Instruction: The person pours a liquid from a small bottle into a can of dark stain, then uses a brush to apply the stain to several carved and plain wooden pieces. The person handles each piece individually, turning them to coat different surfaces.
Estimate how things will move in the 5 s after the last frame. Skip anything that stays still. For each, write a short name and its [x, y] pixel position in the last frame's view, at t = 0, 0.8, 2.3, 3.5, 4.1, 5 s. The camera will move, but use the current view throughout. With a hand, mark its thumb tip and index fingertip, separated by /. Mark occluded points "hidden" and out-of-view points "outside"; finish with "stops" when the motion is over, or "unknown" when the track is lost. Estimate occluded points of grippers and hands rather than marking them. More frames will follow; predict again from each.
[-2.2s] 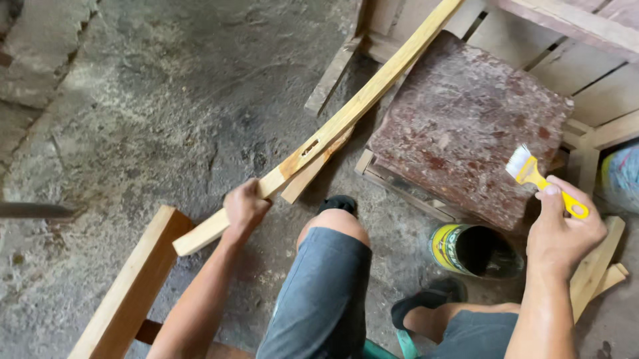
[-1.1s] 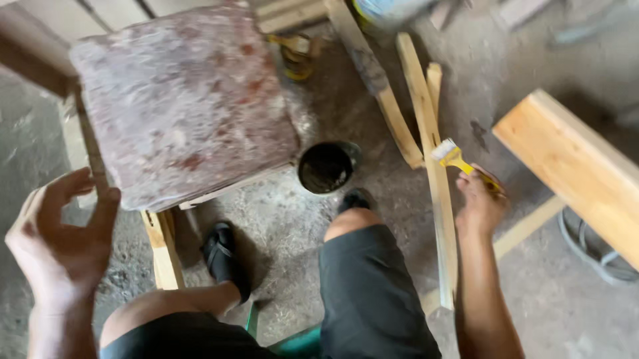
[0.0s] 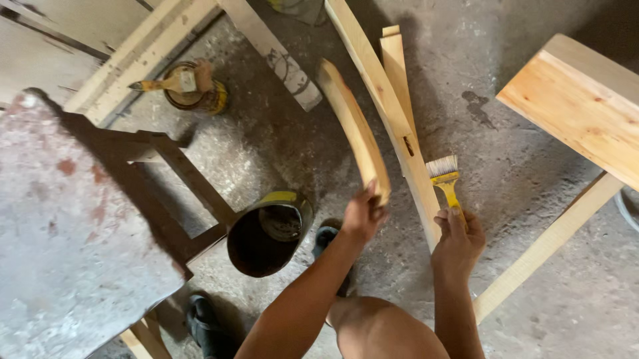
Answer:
yellow-handled paintbrush: [448, 191] [505, 334] [101, 345] [40, 260] [36, 269] [7, 309]
short curved wooden piece: [359, 132] [181, 346] [91, 331] [84, 327] [78, 335] [87, 329]
left hand: [370, 183]/[376, 190] outside outside outside outside outside
right hand: [456, 210]/[452, 209] outside/[522, 353] [102, 356]/[102, 329] [43, 262]/[35, 252] [29, 262]/[22, 257] outside/[0, 301]

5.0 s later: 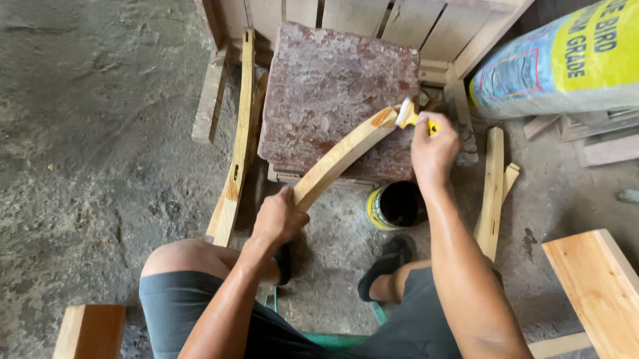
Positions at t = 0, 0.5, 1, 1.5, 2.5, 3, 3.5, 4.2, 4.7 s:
yellow-handled paintbrush: [416, 119] [423, 122] [427, 127] [452, 207] [477, 286] [584, 327] [527, 200] [462, 204] [435, 205]
short curved wooden piece: [337, 159] [340, 159] [190, 122] [206, 188] [230, 192] stops
long curved wooden piece with mortises: [490, 219] [490, 219] [490, 219] [490, 219] [466, 240] [521, 231] [296, 139] [280, 148] [279, 147]
left hand: [302, 214]/[292, 202] [300, 213]/[291, 203] [187, 186]/[176, 186] [204, 227]/[193, 225] [465, 252]/[462, 244] [552, 179]/[517, 171] [206, 129]/[237, 114] [176, 123]/[178, 130] [181, 125]/[178, 125]
right hand: [416, 117]/[415, 114] [431, 121]/[429, 118] [442, 132]/[440, 128] unknown

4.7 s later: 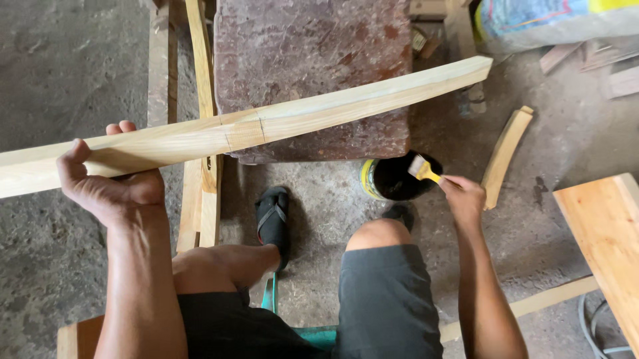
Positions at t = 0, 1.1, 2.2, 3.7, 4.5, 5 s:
yellow-handled paintbrush: [429, 174] [315, 138] [279, 175] [331, 121] [404, 163] [432, 179]
long curved wooden piece with mortises: [240, 131] [246, 119] [241, 117] [245, 114] [239, 139] [240, 131]
left hand: [74, 145]/[84, 136] [99, 138]/[117, 135] [64, 141]/[91, 127] [73, 135]/[90, 127] [96, 131]/[104, 134] [94, 125]/[104, 130]
right hand: [440, 182]/[443, 177] [318, 154]/[314, 149] [300, 197]/[289, 186] [343, 121]/[341, 114] [393, 171]/[396, 171] [447, 178]/[446, 176]

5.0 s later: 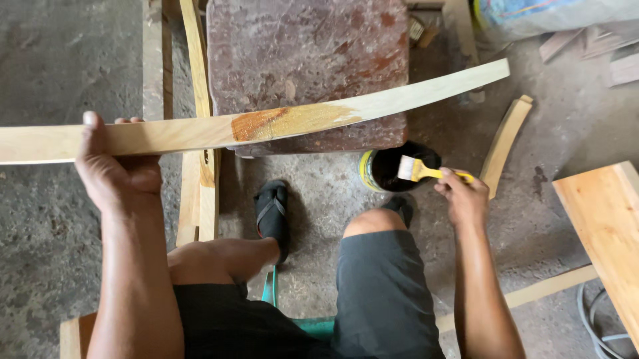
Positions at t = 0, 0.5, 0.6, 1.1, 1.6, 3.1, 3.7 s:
yellow-handled paintbrush: [429, 173] [346, 147] [356, 136] [433, 103] [513, 80] [368, 128] [496, 83]
left hand: [91, 123]/[101, 129] [104, 129]/[109, 131] [106, 128]/[111, 130] [104, 129]/[109, 132] [101, 126]/[107, 127] [108, 137]/[99, 160] [110, 137]/[100, 158]
right hand: [444, 171]/[443, 169] [356, 148]/[355, 139] [372, 137]/[370, 128] [445, 102]/[444, 98] [520, 76]/[519, 73] [385, 140]/[380, 138] [491, 94]/[490, 83]

